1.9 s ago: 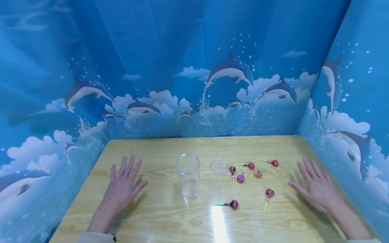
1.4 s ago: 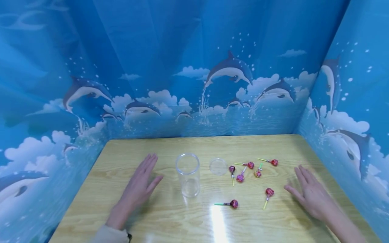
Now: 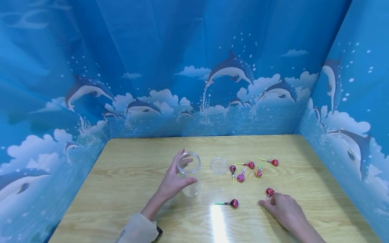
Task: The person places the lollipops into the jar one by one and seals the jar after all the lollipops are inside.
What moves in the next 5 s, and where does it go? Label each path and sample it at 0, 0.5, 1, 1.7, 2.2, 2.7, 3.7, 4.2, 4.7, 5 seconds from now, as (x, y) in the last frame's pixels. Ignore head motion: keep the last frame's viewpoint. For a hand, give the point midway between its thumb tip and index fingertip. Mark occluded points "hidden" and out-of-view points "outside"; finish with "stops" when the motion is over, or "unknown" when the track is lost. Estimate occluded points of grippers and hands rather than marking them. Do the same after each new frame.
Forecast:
red lollipop with yellow stick: (270, 194) (268, 193) (265, 183) (244, 154) (217, 151) (198, 149) (193, 161) (194, 175) (195, 187) (196, 188)
left hand: (190, 163) (196, 165) stops
right hand: (266, 206) (270, 205) (268, 196) (252, 164) (229, 155) (209, 151) (193, 153) (202, 148) (251, 145) (263, 146)

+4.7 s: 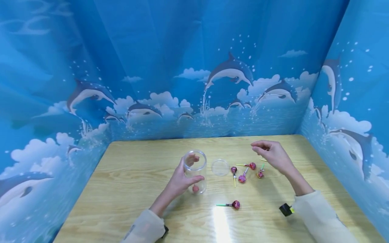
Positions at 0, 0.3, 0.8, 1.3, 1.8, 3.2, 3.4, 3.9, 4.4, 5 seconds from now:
red lollipop with yellow stick: (274, 163) (274, 163) (274, 163) hidden hidden (270, 157) (266, 155) (252, 150) (233, 148) (213, 152)
right hand: (252, 146) (264, 146) (265, 153) (263, 158) (263, 159) (274, 151) (272, 149) (261, 146) (244, 145) (221, 147)

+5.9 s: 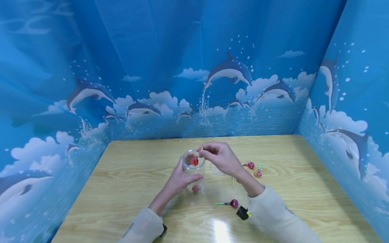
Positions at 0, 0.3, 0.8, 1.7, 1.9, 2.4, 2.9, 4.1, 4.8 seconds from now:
red lollipop with yellow stick: (195, 160) (197, 163) (200, 181) hidden hidden hidden hidden hidden hidden
right hand: (198, 152) (194, 155) (194, 156) (246, 150) (255, 150) (267, 155) (265, 160) (263, 171) (271, 172)

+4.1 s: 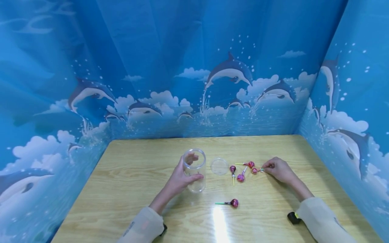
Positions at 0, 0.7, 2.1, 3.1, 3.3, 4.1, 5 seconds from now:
orange-pink lollipop with green stick: (256, 171) (262, 175) (215, 153) (194, 153) (196, 155) (193, 187) (194, 188)
right hand: (263, 170) (271, 172) (227, 150) (204, 147) (202, 146) (203, 143) (245, 145)

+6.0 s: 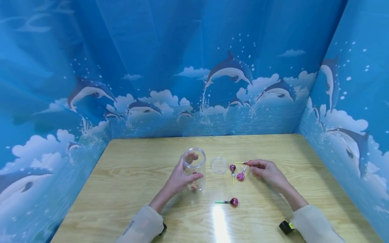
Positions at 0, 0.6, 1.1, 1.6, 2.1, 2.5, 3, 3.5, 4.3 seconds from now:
pink-purple lollipop: (241, 176) (241, 176) (242, 177) (244, 179) (246, 171) (243, 160) (226, 151) (212, 149) (195, 150)
right hand: (249, 167) (244, 171) (249, 177) (254, 180) (258, 171) (257, 160) (239, 151) (225, 147) (208, 146)

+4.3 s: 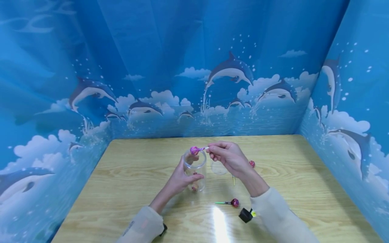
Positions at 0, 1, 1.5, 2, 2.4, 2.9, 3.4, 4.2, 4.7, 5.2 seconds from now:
pink-purple lollipop: (196, 151) (195, 156) (201, 184) stops
right hand: (208, 147) (196, 146) (201, 142) (227, 143) (242, 150) (243, 164) (241, 170) (235, 179) (235, 180) (243, 180)

